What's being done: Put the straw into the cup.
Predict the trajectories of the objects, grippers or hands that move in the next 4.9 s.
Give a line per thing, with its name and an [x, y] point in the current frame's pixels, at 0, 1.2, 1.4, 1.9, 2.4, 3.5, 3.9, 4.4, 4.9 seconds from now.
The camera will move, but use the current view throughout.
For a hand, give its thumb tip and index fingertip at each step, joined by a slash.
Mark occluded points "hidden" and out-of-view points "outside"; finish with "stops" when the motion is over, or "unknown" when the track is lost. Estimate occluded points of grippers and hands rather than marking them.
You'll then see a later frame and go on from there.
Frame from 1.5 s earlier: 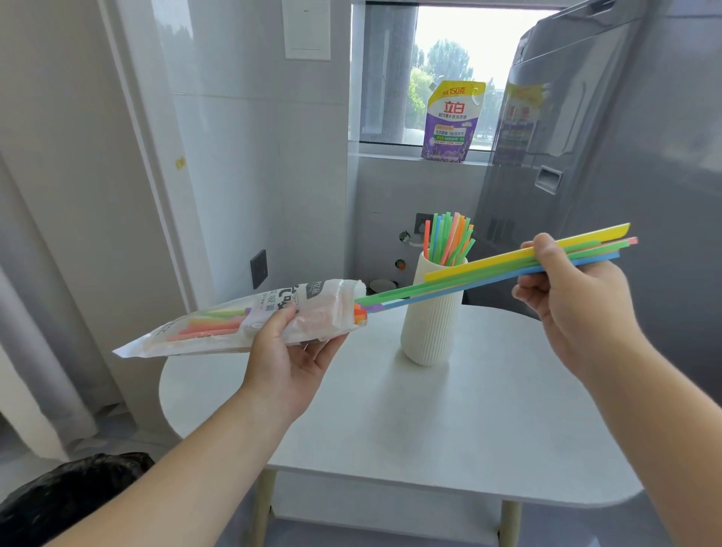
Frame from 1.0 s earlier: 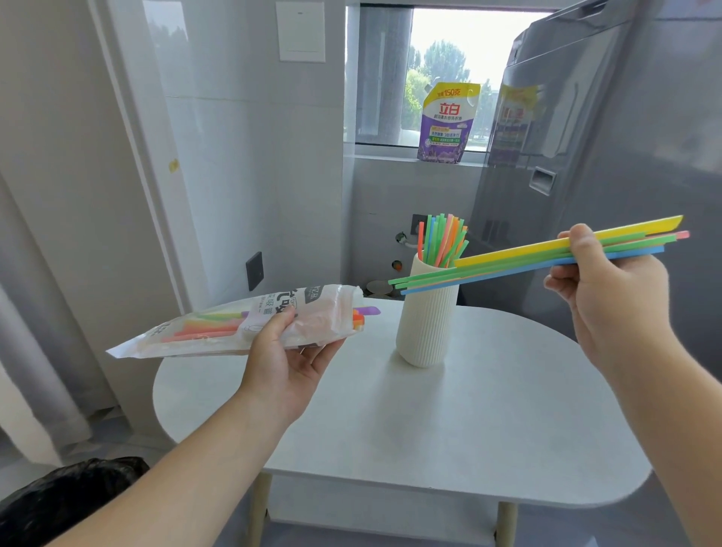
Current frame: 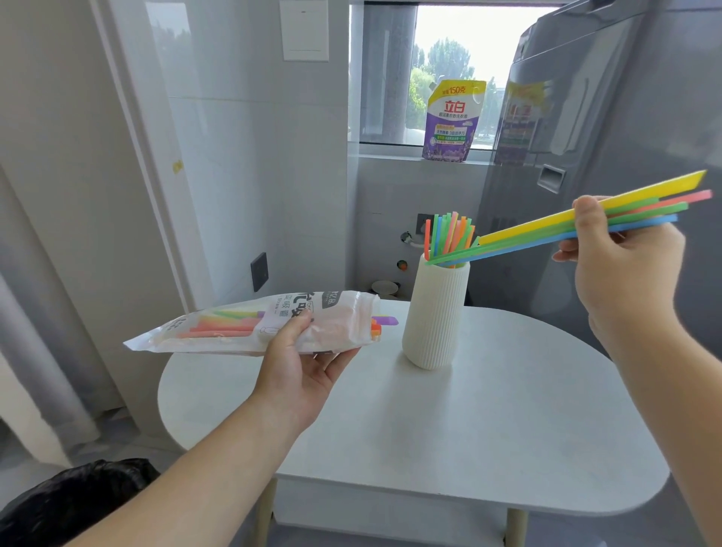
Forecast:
plastic straw bag: [262, 324] [272, 321] [274, 321] [275, 322] [271, 319] [256, 298] [259, 310] [273, 320] [278, 322]
bunch of yellow, green and blue straws: [567, 224] [470, 215] [458, 225] [451, 248] hidden hidden hidden hidden hidden
bunch of yellow, purple and green straws: hidden hidden hidden hidden hidden [412, 340] [412, 332] [414, 309] [420, 304]
left hand: [317, 311]/[327, 309] [324, 310]/[331, 308] [326, 311]/[333, 309] [324, 311]/[333, 309] [325, 309]/[336, 305] [332, 306]/[331, 289] [329, 307]/[334, 294] [337, 313]/[343, 304] [340, 314]/[346, 308]
right hand: [598, 187]/[586, 202] [467, 183]/[479, 198] [445, 191]/[461, 205] [437, 190]/[453, 192] [460, 265]/[448, 293] [420, 332]/[413, 347] [428, 326]/[420, 339] [436, 303]/[428, 306] [453, 293]/[441, 293]

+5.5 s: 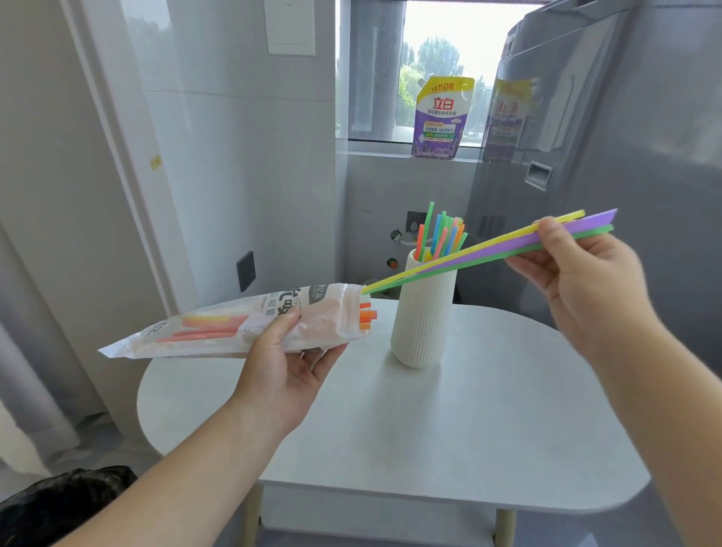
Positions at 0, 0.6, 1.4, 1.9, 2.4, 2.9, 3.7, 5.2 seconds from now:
plastic straw bag: [248, 324] [250, 325] [265, 324] [268, 325] [269, 324] [273, 325] [264, 325] [276, 288]
bunch of yellow, purple and green straws: [494, 249] [569, 212] [556, 217] [570, 215] [532, 218] [447, 229] hidden hidden
left hand: [306, 308]/[310, 302] [313, 312]/[317, 306] [326, 320]/[325, 308] [332, 322]/[332, 310] [333, 322]/[334, 311] [335, 322]/[336, 310] [327, 319]/[329, 309] [354, 319]/[351, 299]
right hand: [544, 222]/[533, 232] [626, 170]/[610, 189] [603, 180]/[592, 194] [621, 176]/[607, 193] [556, 185]/[552, 196] [451, 190]/[460, 207] [456, 257]/[452, 276] [424, 335]/[394, 358]

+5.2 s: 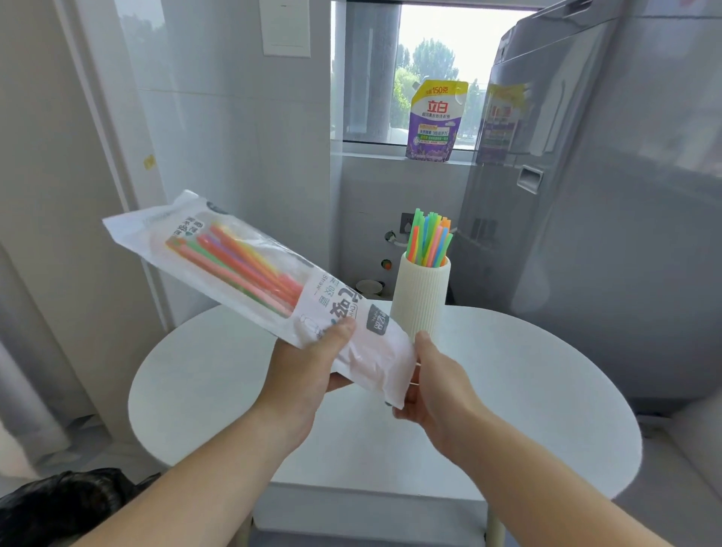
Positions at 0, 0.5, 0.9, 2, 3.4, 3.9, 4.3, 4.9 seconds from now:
plastic straw bag: [271, 289] [247, 312] [257, 328] [256, 328] [256, 330] [294, 326] [312, 328] [308, 328]
bunch of red, pink and yellow straws: hidden [394, 349] [394, 336] [396, 333] [513, 252] [553, 217] [556, 213] [539, 217]
bunch of pink and orange straws: hidden hidden hidden hidden [380, 324] [419, 331] [436, 339] [431, 340]
left hand: [348, 320]/[346, 300] [319, 318]/[322, 307] [320, 321]/[323, 315] [319, 319]/[324, 311] [313, 314]/[318, 311] [352, 318]/[354, 315] [371, 322]/[370, 317] [364, 322]/[364, 315]
right hand: [417, 336]/[387, 358] [418, 341]/[407, 361] [427, 322]/[416, 333] [425, 321]/[410, 325] [581, 226]/[564, 234] [613, 182]/[596, 189] [600, 175]/[587, 178] [569, 195]/[563, 191]

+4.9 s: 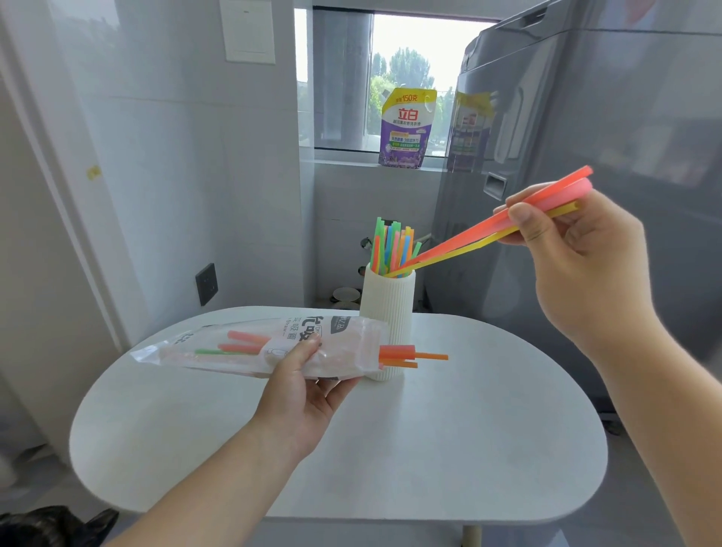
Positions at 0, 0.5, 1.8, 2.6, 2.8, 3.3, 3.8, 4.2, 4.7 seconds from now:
plastic straw bag: [266, 346] [263, 347] [257, 346] [252, 343] [245, 340] [243, 337] [236, 340] [243, 339] [243, 338]
bunch of red, pink and yellow straws: [489, 229] [448, 216] [387, 250] hidden hidden hidden hidden hidden hidden
left hand: [326, 337]/[326, 330] [322, 336]/[323, 328] [316, 336]/[319, 329] [312, 334]/[316, 326] [312, 330]/[317, 321] [311, 330]/[315, 321] [307, 331]/[311, 323] [312, 334]/[314, 325] [311, 333]/[309, 321]
right hand: [518, 205]/[511, 202] [469, 177]/[464, 186] [369, 228]/[386, 158] [435, 260]/[419, 288] [399, 326]/[394, 350] [399, 357]/[395, 363] [419, 349]/[415, 356] [429, 355]/[430, 358] [406, 362]/[407, 361]

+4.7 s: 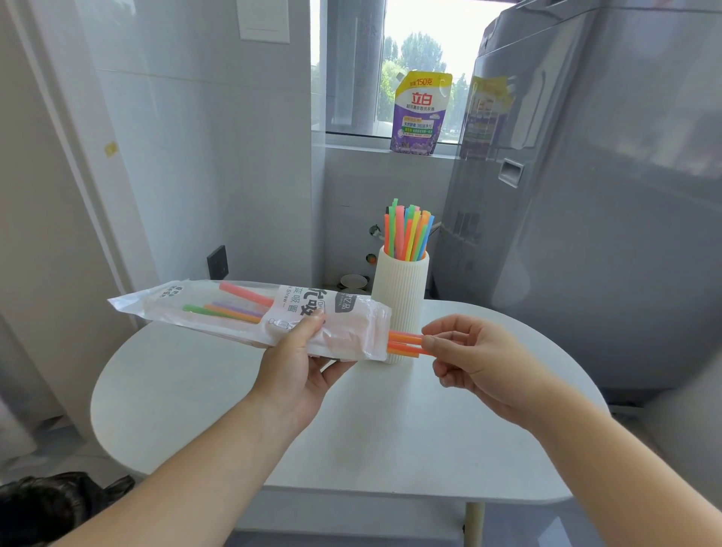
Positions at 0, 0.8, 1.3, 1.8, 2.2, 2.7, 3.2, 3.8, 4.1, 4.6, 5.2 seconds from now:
plastic straw bag: [258, 316] [256, 315] [251, 318] [255, 319] [241, 319] [252, 317] [261, 315] stops
bunch of pink and orange straws: [399, 341] [398, 332] [396, 323] [409, 302] [476, 259] [543, 213] [520, 178] [486, 165] [489, 162] [466, 176] [407, 230]
left hand: [325, 312]/[322, 301] [323, 311]/[323, 301] [320, 310]/[323, 303] [323, 312]/[325, 302] [306, 306]/[306, 299] [316, 308]/[318, 302] [326, 310]/[325, 301] stops
right hand: [419, 342]/[420, 342] [449, 337]/[458, 332] [420, 312]/[411, 313] [440, 283]/[426, 290] [509, 229]/[496, 242] [563, 185]/[552, 189] [526, 150]/[519, 156] [494, 133]/[495, 133] [495, 129]/[498, 132] [467, 147]/[468, 148] [392, 210]/[413, 215]

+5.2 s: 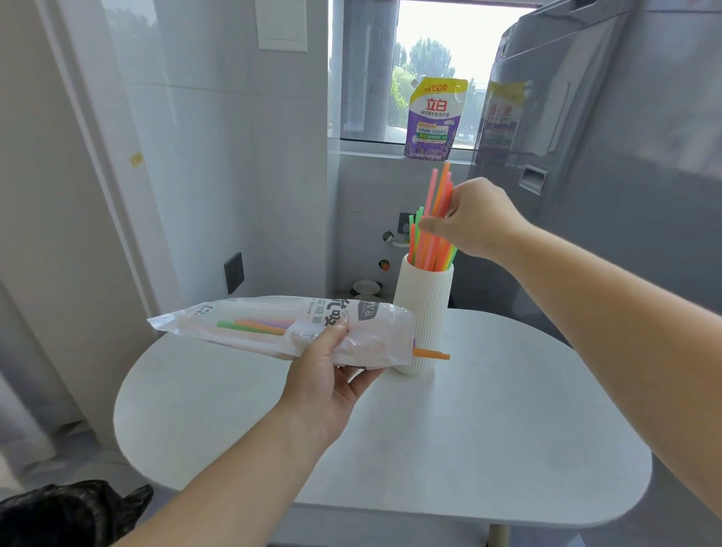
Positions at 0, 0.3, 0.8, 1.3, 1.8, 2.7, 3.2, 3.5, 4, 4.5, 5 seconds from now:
plastic straw bag: [288, 329] [286, 329] [283, 327] [297, 295] [274, 319] [274, 326] [269, 327] [275, 328] [289, 331] [296, 334] [282, 336]
bunch of pink, orange and purple straws: hidden hidden hidden [309, 299] [418, 353] [415, 344] [410, 338] [414, 334] [422, 320] [428, 311] [472, 274]
left hand: [351, 324]/[351, 315] [348, 323]/[348, 313] [349, 322]/[348, 311] [376, 324]/[363, 294] [343, 320]/[340, 308] [343, 323]/[340, 313] [339, 317]/[339, 309] [344, 319]/[345, 313] [355, 323]/[357, 318] [357, 326]/[367, 324] [339, 326]/[347, 324]
right hand: [417, 219]/[438, 224] [412, 224]/[427, 174] [451, 222]/[453, 230] [442, 344]/[413, 368] [441, 344]/[432, 353] [441, 338]/[436, 338] [453, 335]/[447, 330] [455, 332]/[452, 323] [455, 308]/[437, 305] [460, 289]/[448, 296] [508, 246]/[497, 262]

